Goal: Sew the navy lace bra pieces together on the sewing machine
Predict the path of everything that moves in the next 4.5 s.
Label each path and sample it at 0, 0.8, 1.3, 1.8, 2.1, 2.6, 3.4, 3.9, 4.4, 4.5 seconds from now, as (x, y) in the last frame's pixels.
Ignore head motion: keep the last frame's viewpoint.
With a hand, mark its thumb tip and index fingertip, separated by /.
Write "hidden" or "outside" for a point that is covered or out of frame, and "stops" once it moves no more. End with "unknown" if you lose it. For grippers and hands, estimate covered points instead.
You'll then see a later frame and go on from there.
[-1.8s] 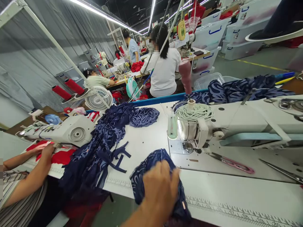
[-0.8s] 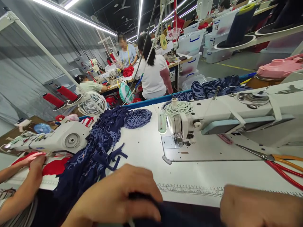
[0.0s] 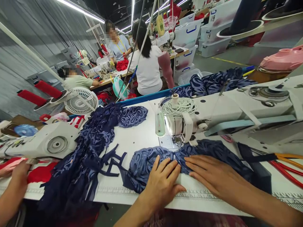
navy lace bra: (180, 158) (182, 161) (181, 159) (180, 158) (182, 160) (183, 161) (184, 162) (184, 159) (166, 184) (165, 189)
left hand: (187, 186)/(182, 166) (197, 196)/(189, 168) (192, 183)/(178, 163) (189, 180)/(180, 162) (188, 182)/(181, 160) (195, 191)/(186, 167) (194, 186)/(187, 167) (179, 161)/(178, 151) (152, 163)/(159, 165) (151, 168)/(159, 170)
right hand: (191, 171)/(184, 163) (180, 150)/(181, 153) (188, 160)/(180, 160) (189, 159)/(179, 159) (188, 158)/(179, 158) (177, 152)/(181, 152) (186, 154)/(183, 156) (193, 150)/(191, 149) (181, 187)/(171, 178) (177, 178)/(168, 171)

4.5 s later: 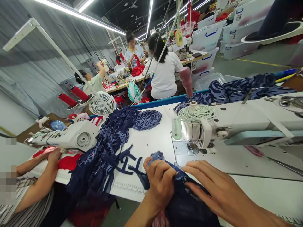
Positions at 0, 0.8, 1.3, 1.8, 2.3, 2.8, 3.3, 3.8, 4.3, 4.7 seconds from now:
navy lace bra: (181, 192) (142, 162) (158, 156) (159, 153) (159, 151) (159, 154) (158, 155) (161, 150) (161, 147) (160, 146)
left hand: (166, 170)/(174, 174) (139, 150)/(144, 148) (194, 172)/(187, 164) (190, 169)/(186, 156) (189, 166)/(187, 155) (189, 172)/(187, 159) (188, 172)/(185, 158) (197, 170)/(194, 159) (196, 166)/(194, 156) (194, 163)/(192, 156)
right hand: (195, 183)/(185, 176) (147, 145)/(144, 145) unknown

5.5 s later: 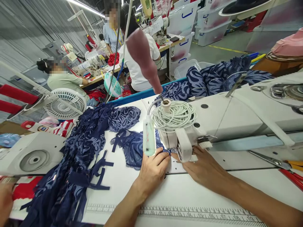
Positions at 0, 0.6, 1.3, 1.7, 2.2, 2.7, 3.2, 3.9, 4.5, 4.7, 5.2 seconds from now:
navy lace bra: (137, 149) (136, 147) (135, 145) (132, 145) (132, 176) (180, 217) (186, 222) (185, 220) (183, 219) (184, 221) (177, 221)
left hand: (163, 161)/(172, 158) (162, 157)/(170, 154) (160, 155)/(167, 155) (160, 154)/(161, 155) (147, 175)/(148, 185) (174, 197)/(171, 191) (181, 200)/(176, 195) (183, 203)/(173, 197) (183, 205)/(171, 193) (181, 208)/(172, 193) (168, 195)/(169, 194)
right hand: (186, 158)/(175, 156) (190, 158)/(181, 160) (196, 152)/(186, 150) (191, 154)/(189, 160) (154, 189)/(152, 181) (192, 197)/(183, 178) (179, 196)/(186, 194) (180, 190)/(184, 190) (180, 189)/(182, 189) (180, 189)/(182, 190) (183, 196)/(177, 197)

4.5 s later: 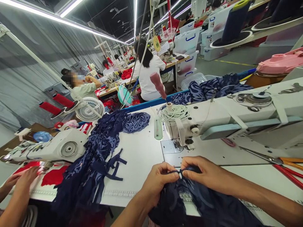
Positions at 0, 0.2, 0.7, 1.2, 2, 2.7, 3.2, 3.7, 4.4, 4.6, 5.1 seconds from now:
navy lace bra: (186, 192) (186, 193) (181, 193) (158, 197) (162, 206) (132, 157) (147, 153) (148, 143) (146, 140) stops
left hand: (184, 176)/(177, 174) (182, 177)/(177, 176) (174, 177)/(174, 176) (157, 170)/(153, 172) (158, 181)/(159, 186) (152, 166)/(155, 166) (174, 167)/(176, 161) (168, 154)/(175, 153) (168, 152)/(177, 151) (170, 154)/(177, 150) (168, 151)/(175, 149)
right hand: (183, 172)/(186, 174) (183, 173)/(186, 174) (185, 174)/(181, 177) (170, 186)/(161, 177) (158, 177)/(160, 179) (156, 157)/(154, 160) (182, 159)/(175, 159) unknown

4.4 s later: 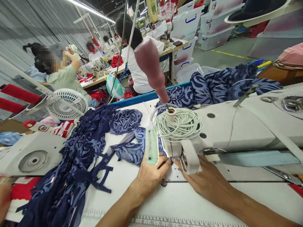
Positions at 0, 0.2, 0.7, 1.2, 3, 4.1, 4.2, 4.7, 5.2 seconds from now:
navy lace bra: (135, 148) (135, 148) (134, 147) (132, 146) (196, 218) outside (186, 226) (182, 204) (176, 204)
left hand: (162, 164)/(173, 162) (165, 167)/(173, 162) (162, 162)/(170, 159) (159, 159)/(167, 160) (188, 204)/(184, 193) (182, 202)/(178, 203) (180, 199)/(178, 203) (149, 188)/(153, 173) outside/(191, 208)

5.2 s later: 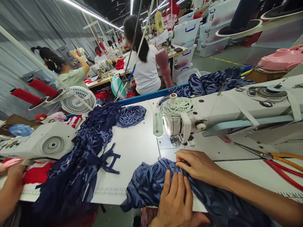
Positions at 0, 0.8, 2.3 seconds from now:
navy lace bra: (176, 178) (177, 178) (178, 168)
left hand: (217, 225)/(188, 180) outside/(190, 184) (197, 196)/(188, 171)
right hand: (178, 161)/(182, 164) (177, 163)/(180, 161) (176, 156)/(176, 158)

